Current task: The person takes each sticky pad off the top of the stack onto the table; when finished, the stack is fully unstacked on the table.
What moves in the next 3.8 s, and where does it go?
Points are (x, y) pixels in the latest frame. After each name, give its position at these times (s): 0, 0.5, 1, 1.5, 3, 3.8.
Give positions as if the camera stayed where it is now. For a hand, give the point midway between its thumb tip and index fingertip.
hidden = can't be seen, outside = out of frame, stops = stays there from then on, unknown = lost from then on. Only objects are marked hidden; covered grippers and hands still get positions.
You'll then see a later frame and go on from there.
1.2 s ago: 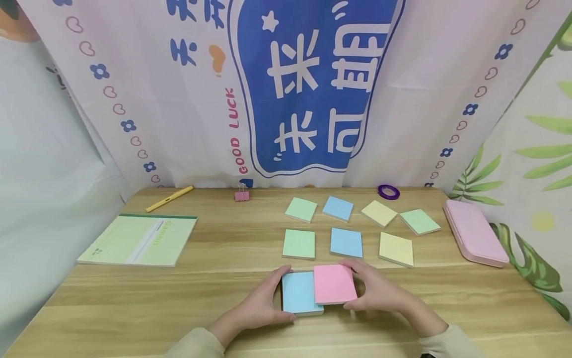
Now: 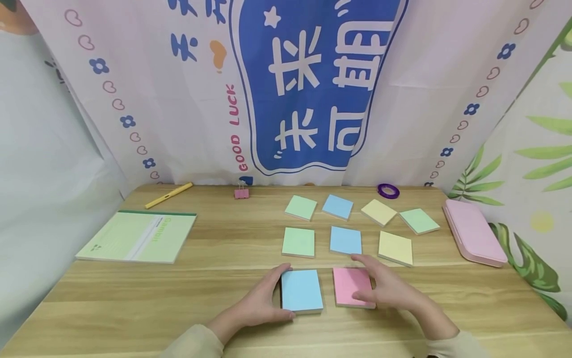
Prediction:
blue sticky note pad: (301, 290) (301, 290) (301, 290) (306, 288) (419, 282) (421, 289)
right hand: (342, 275) (302, 287) (297, 290) (302, 285) (415, 282) (416, 288)

